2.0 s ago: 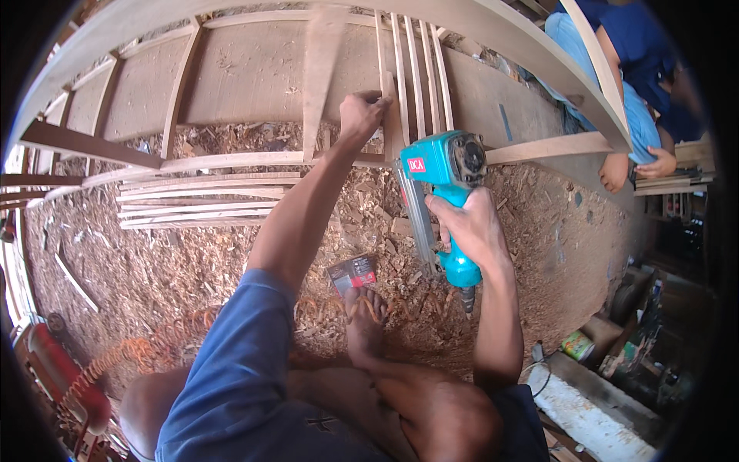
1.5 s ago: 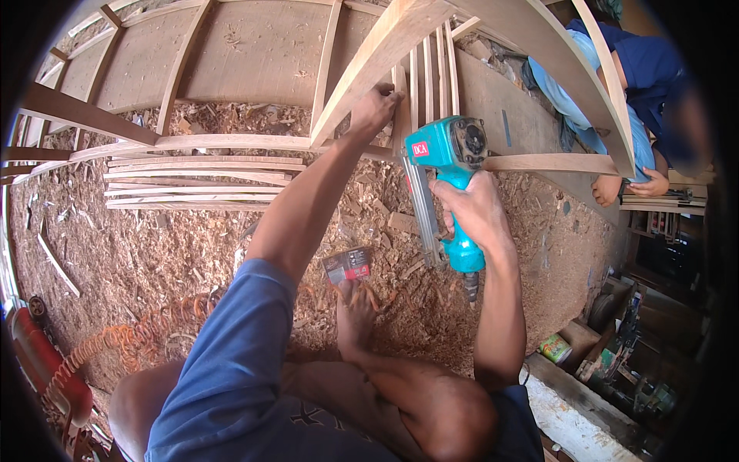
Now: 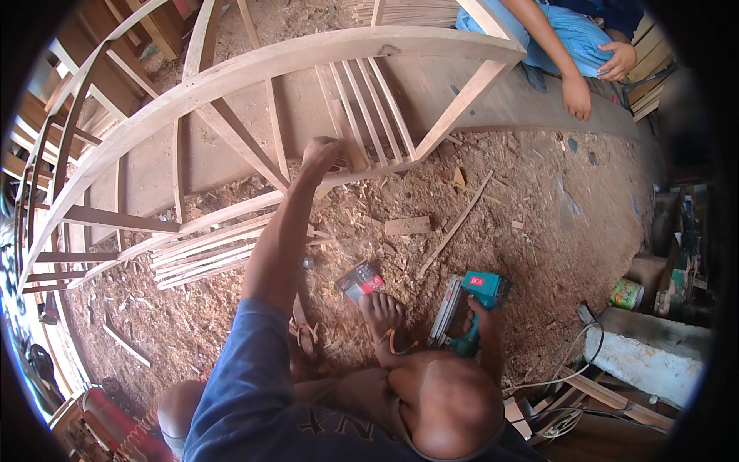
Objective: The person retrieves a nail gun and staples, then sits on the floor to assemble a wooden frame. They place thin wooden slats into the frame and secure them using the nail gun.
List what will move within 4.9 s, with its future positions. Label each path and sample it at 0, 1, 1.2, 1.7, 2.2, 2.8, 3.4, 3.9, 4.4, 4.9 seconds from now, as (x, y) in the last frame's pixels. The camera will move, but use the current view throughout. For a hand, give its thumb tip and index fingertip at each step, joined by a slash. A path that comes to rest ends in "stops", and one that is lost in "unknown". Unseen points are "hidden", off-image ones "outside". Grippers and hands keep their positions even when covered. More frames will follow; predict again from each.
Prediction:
teal pneumatic nail gun: (471, 303) (468, 302) (469, 300) (464, 303) (421, 323) (470, 310) stops
short wooden spacer block: (348, 134) (348, 134) (348, 134) (348, 134) (348, 134) (348, 134) (348, 134) (348, 134) (351, 128) (324, 133)
thin wooden slat: (214, 269) (214, 269) (214, 269) (217, 270) (220, 270) (229, 279) (234, 285) (234, 287) stops
left hand: (344, 144)/(344, 147) (342, 191)/(338, 186) (313, 246)/(310, 241) (271, 277)/(269, 266) (248, 271)/(246, 259) (250, 273)/(249, 262) (250, 280)/(250, 271) (253, 284)/(254, 277) (253, 289)/(253, 284) (259, 290)/(261, 286)
right hand: (471, 300)/(473, 301) (470, 298)/(471, 300) (470, 297)/(471, 300) (459, 324)/(458, 320) (395, 392)/(384, 387) (370, 159)/(377, 175) (361, 162)/(361, 167) (363, 165)/(362, 168) (362, 134)/(364, 146) (341, 176)/(341, 187)

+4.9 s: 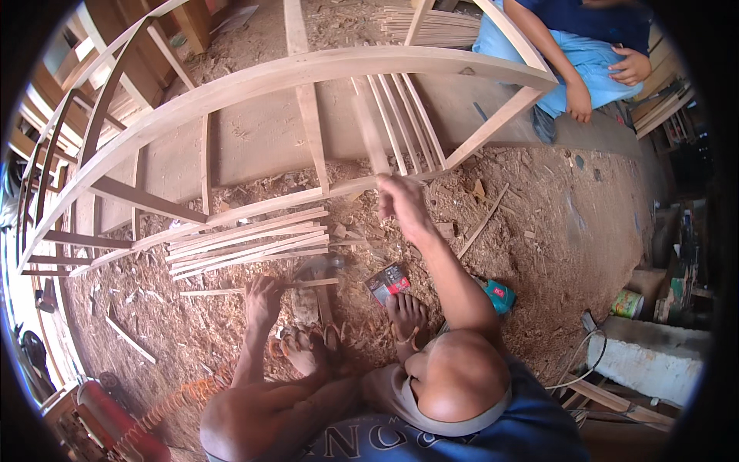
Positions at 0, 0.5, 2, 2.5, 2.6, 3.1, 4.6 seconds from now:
thin wooden slat: (260, 289) (271, 293) (440, 289) (448, 199) (408, 181) (359, 140) (359, 128)
left hand: (283, 288)/(285, 285) (284, 294)/(287, 289) (470, 300)/(478, 293) (448, 201)/(462, 187) (403, 169)/(399, 153) (361, 159)/(348, 150) (370, 144)/(362, 154)
right hand: (382, 178)/(380, 189) (375, 174)/(370, 180) (540, 320)/(519, 306) (480, 279)/(468, 264) (425, 247)/(415, 233) (372, 193)/(373, 191) (504, 312)/(511, 312)

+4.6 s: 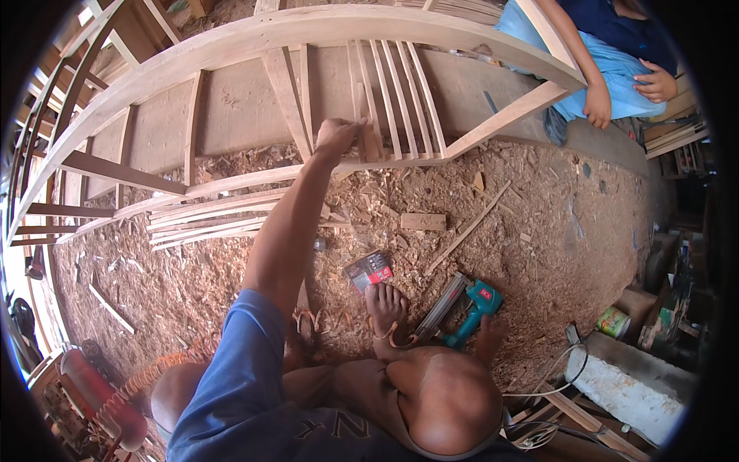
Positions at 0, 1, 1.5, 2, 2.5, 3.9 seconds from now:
teal pneumatic nail gun: (471, 307) (467, 249) (401, 159) (396, 161) (445, 231) (503, 323)
thin wooden slat: (219, 236) (219, 236) (219, 236) (219, 236) (219, 236) (171, 294)
left hand: (367, 121)/(357, 131) (366, 126)/(357, 134) (366, 122)/(362, 128) (367, 124)/(361, 127) (361, 173)/(360, 157) (226, 283)/(232, 282)
right hand: (489, 314)/(495, 315) (462, 260)/(467, 265) (399, 171)/(417, 187) (394, 173)/(412, 185) (441, 238)/(443, 246) (375, 177)/(371, 147)

